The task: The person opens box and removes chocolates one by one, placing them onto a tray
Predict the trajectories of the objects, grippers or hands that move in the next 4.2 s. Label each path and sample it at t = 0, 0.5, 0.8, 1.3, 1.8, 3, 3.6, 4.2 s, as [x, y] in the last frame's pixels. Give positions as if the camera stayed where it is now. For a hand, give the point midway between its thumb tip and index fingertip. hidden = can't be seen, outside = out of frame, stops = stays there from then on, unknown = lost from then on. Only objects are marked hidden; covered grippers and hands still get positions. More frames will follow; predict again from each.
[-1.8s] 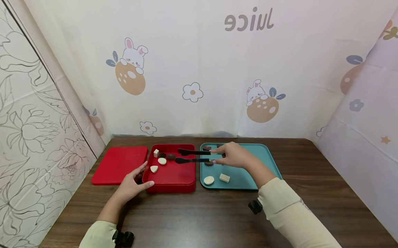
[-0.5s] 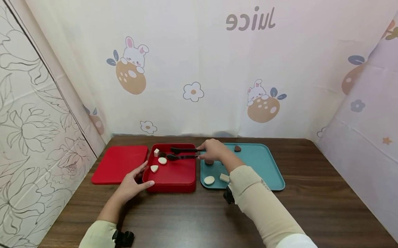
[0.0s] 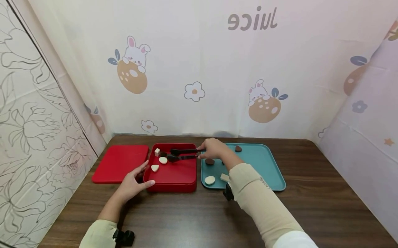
black tongs: [188, 154] [188, 154] [189, 154] [190, 153] [195, 153] [215, 153] [229, 156] [242, 159]
dark oval chocolate: [171, 156] [171, 156] [172, 155] [172, 155] [175, 153] [191, 150] [203, 151] [217, 152]
right hand: [203, 155] [203, 155] [205, 155] [207, 155] [213, 155] [236, 158] [250, 163] [265, 168]

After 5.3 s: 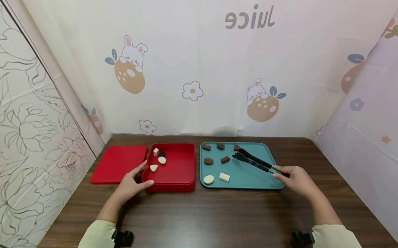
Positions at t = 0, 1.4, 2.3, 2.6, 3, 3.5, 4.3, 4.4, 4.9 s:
black tongs: [257, 163] [260, 164] [251, 160] [245, 161] [235, 160] [224, 157] [200, 160] [197, 159] [186, 158]
right hand: [280, 172] [282, 173] [270, 169] [263, 170] [253, 169] [243, 163] [220, 162] [218, 161] [205, 158]

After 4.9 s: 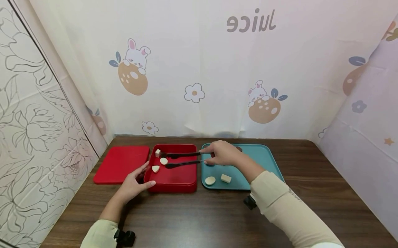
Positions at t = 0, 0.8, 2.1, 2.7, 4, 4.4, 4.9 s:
black tongs: [188, 159] [176, 162] [173, 165] [177, 164] [196, 163] [207, 164] [221, 164]
white heart-shaped chocolate: [155, 169] [155, 169] [156, 168] [159, 166] [172, 159] [182, 158] [195, 156]
right hand: [207, 159] [194, 161] [191, 165] [196, 165] [217, 168] [228, 170] [242, 171]

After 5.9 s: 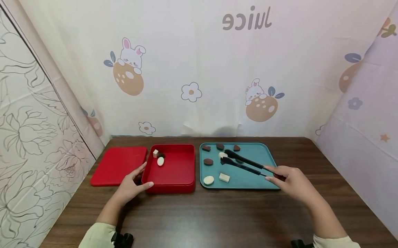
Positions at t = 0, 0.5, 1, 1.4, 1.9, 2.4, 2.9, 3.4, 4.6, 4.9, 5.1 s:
black tongs: [250, 166] [262, 172] [269, 180] [271, 183] [268, 180] [255, 177] [242, 171] [223, 168] [194, 159] [191, 156] [189, 155]
white heart-shaped chocolate: [223, 156] [234, 162] [243, 172] [244, 175] [244, 177] [244, 177] [244, 177] [244, 177] [244, 177] [244, 177] hidden
right hand: [271, 174] [284, 181] [291, 189] [292, 191] [290, 188] [276, 184] [262, 179] [243, 173] [212, 159] [208, 156] [205, 155]

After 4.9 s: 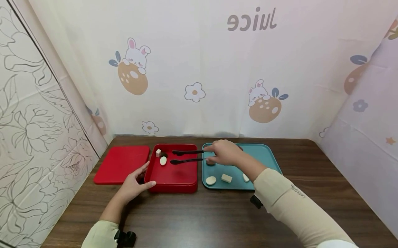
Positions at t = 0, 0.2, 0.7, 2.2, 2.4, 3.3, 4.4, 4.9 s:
black tongs: [193, 156] [192, 154] [184, 156] [180, 158] [181, 158] [186, 160] [206, 159] [220, 158]
white oval chocolate: [163, 161] [163, 161] [163, 161] [165, 160] [166, 160] [168, 160] [185, 154] [197, 151]
right hand: [211, 157] [208, 155] [201, 157] [197, 158] [197, 158] [203, 161] [226, 163] [239, 164]

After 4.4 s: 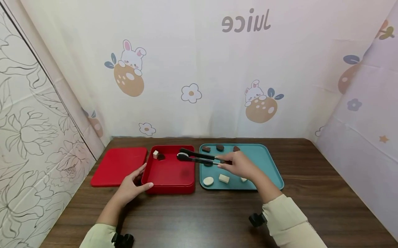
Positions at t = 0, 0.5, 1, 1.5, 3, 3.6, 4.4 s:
black tongs: [203, 159] [217, 158] [228, 158] [241, 160] [267, 159] [268, 159] [269, 157]
white oval chocolate: [182, 155] [194, 152] [206, 150] [220, 149] [254, 148] [255, 150] [254, 152]
right hand: [223, 163] [236, 164] [248, 166] [261, 169] [285, 170] stops

